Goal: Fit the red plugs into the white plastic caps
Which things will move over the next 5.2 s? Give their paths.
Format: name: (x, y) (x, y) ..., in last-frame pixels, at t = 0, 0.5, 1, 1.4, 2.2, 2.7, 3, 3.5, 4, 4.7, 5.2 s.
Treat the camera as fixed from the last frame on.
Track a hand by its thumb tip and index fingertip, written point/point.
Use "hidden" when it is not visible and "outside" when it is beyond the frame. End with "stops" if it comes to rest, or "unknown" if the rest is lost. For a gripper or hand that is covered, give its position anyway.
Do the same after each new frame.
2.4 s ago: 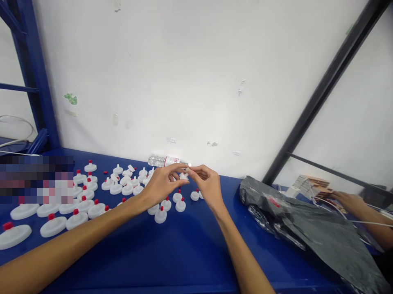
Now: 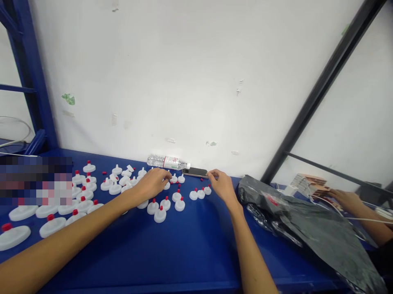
white plastic cap: (166, 185) (182, 179) (190, 178) (189, 179) (185, 179) (181, 180) (202, 172) (216, 190) (214, 192) stops
white plastic cap: (174, 179) (174, 179) (174, 179) (174, 179) (174, 179) (174, 179) (174, 179) (174, 179) (174, 179) (175, 175) (170, 170)
small red plug: hidden hidden hidden (171, 177) (181, 174) (181, 175) (203, 168) (217, 186) stops
small red plug: (201, 180) (201, 180) (201, 180) (201, 180) (201, 180) (201, 180) (201, 180) (201, 180) (201, 180) (199, 175) (197, 172)
left hand: (174, 183)/(172, 178) (182, 170)/(182, 172) (169, 185)/(167, 182) (175, 179)/(172, 178) (185, 175)/(181, 176) (186, 172)/(182, 165) (181, 167)/(179, 170) (181, 173)/(178, 176) (180, 175)/(176, 177) (181, 172)/(178, 167) (174, 163)/(173, 167)
right hand: (207, 173)/(208, 175) (181, 181)/(180, 174) (189, 181)/(188, 176) (187, 182)/(186, 175) (183, 184)/(184, 175) (179, 183)/(177, 171) (201, 174)/(200, 163) (214, 189)/(217, 185) (216, 184)/(218, 180) (196, 177)/(200, 173) (193, 172)/(196, 168)

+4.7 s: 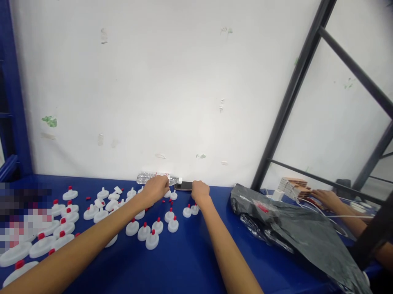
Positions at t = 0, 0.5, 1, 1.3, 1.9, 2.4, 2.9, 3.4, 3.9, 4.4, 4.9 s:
white plastic cap: (167, 193) (162, 189) (157, 190) (155, 189) (158, 190) (150, 188) (150, 191) (184, 184) (192, 198) (192, 199) hidden
small red plug: (191, 190) (189, 187) (167, 187) (164, 187) (161, 186) hidden hidden hidden hidden hidden hidden
left hand: (173, 188)/(170, 184) (165, 182)/(165, 186) (168, 188)/(163, 187) (167, 184)/(161, 191) (160, 180)/(164, 186) (153, 177)/(163, 175) (150, 174)/(163, 174) (148, 172)/(159, 176) (159, 181)/(158, 184) (160, 183)/(157, 186) (161, 193)/(158, 192)
right hand: (189, 192)/(193, 187) (185, 187)/(189, 182) (167, 188)/(167, 187) (163, 193)/(165, 189) (160, 190)/(161, 188) (155, 188)/(153, 181) (149, 194)/(149, 191) (179, 180)/(183, 184) (189, 194)/(191, 191) (189, 192)/(192, 188) (173, 197)/(173, 191)

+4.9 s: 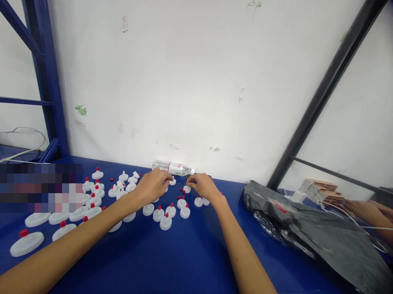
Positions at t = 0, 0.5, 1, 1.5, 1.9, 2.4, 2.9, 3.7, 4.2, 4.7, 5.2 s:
white plastic cap: (187, 189) (185, 194) (185, 194) (185, 191) (182, 185) (179, 181) (177, 180) (192, 181) (191, 189) (193, 191) (193, 191)
white plastic cap: (164, 188) (164, 188) (164, 188) (164, 188) (164, 188) (164, 188) (164, 188) (164, 188) (165, 190) (176, 182) (190, 180)
left hand: (174, 180)/(171, 180) (181, 199)/(178, 198) (177, 203)/(176, 199) (179, 190)/(177, 187) (180, 182)/(178, 181) (179, 179)/(178, 178) (180, 176)/(176, 171) (175, 173)/(171, 174) (172, 187)/(171, 181) (178, 177)/(177, 176) (178, 200)/(176, 198)
right hand: (185, 185)/(186, 180) (181, 191)/(183, 189) (183, 191)/(184, 188) (182, 188)/(184, 186) (175, 189)/(179, 185) (176, 189)/(176, 179) (173, 186)/(173, 169) (186, 184)/(187, 177) (187, 189)/(189, 183) (178, 188)/(178, 177) (187, 185)/(187, 178)

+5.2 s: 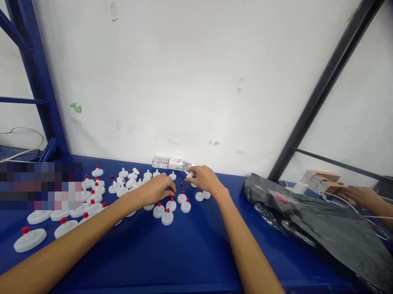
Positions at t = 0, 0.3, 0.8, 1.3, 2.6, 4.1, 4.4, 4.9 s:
white plastic cap: (189, 175) (186, 174) (176, 172) (175, 172) (182, 188) (184, 192) stops
white plastic cap: hidden hidden hidden hidden hidden (181, 178) (180, 177) (174, 176)
left hand: (178, 195)/(176, 193) (179, 193)/(176, 191) (176, 163)/(176, 164) (177, 164)/(172, 158) (170, 186)/(166, 183) (168, 191)/(164, 189) (168, 193)/(165, 190) (172, 169)/(168, 173)
right hand: (187, 180)/(187, 172) (183, 179)/(184, 171) (171, 179)/(172, 162) (169, 177)/(168, 158) (181, 193)/(177, 184) (180, 179)/(182, 176) (178, 179)/(180, 176) (172, 178)/(175, 176)

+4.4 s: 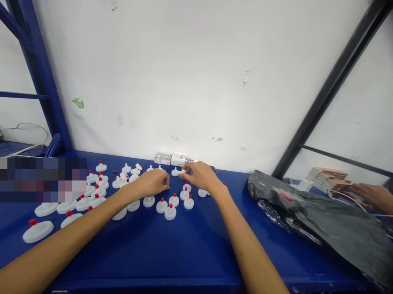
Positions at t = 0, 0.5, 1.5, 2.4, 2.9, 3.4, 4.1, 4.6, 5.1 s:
white plastic cap: (182, 172) (176, 172) (177, 164) (177, 164) (179, 168) (194, 167) (194, 183) (194, 187) (194, 187)
left hand: (171, 188)/(168, 185) (175, 165)/(170, 169) (174, 161)/(173, 164) (172, 158)/(176, 162) (175, 160)/(177, 165) (175, 164)/(177, 166) (176, 164)/(178, 169) (167, 166)/(163, 165) (161, 180)/(155, 176)
right hand: (181, 175)/(183, 172) (175, 174)/(177, 171) (173, 168)/(175, 158) (171, 170)/(171, 160) (172, 172)/(173, 164) (190, 173)/(190, 165) (191, 182)/(192, 176) (191, 178)/(193, 174) (188, 168)/(189, 172)

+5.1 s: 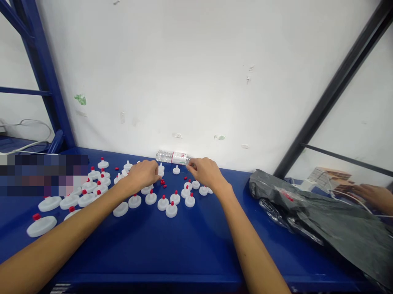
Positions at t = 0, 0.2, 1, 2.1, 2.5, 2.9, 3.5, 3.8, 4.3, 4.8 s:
white plastic cap: (160, 173) (160, 173) (174, 167) (178, 169) (177, 167) (176, 167) (176, 171) (173, 175) (172, 185) (172, 185)
left hand: (162, 178)/(157, 174) (161, 177)/(158, 173) (176, 165)/(174, 166) (176, 159)/(174, 160) (179, 162)/(175, 161) (179, 159)/(175, 153) (179, 164)/(177, 161) (178, 168)/(176, 166) (178, 180)/(175, 177) (183, 162)/(181, 158)
right hand: (189, 166)/(190, 170) (189, 166)/(189, 170) (174, 171)/(174, 166) (177, 174)/(179, 168) (176, 171)/(178, 163) (173, 172)/(171, 158) (170, 174)/(171, 161) (180, 161)/(179, 158) (187, 156)/(188, 161) (191, 156)/(190, 160)

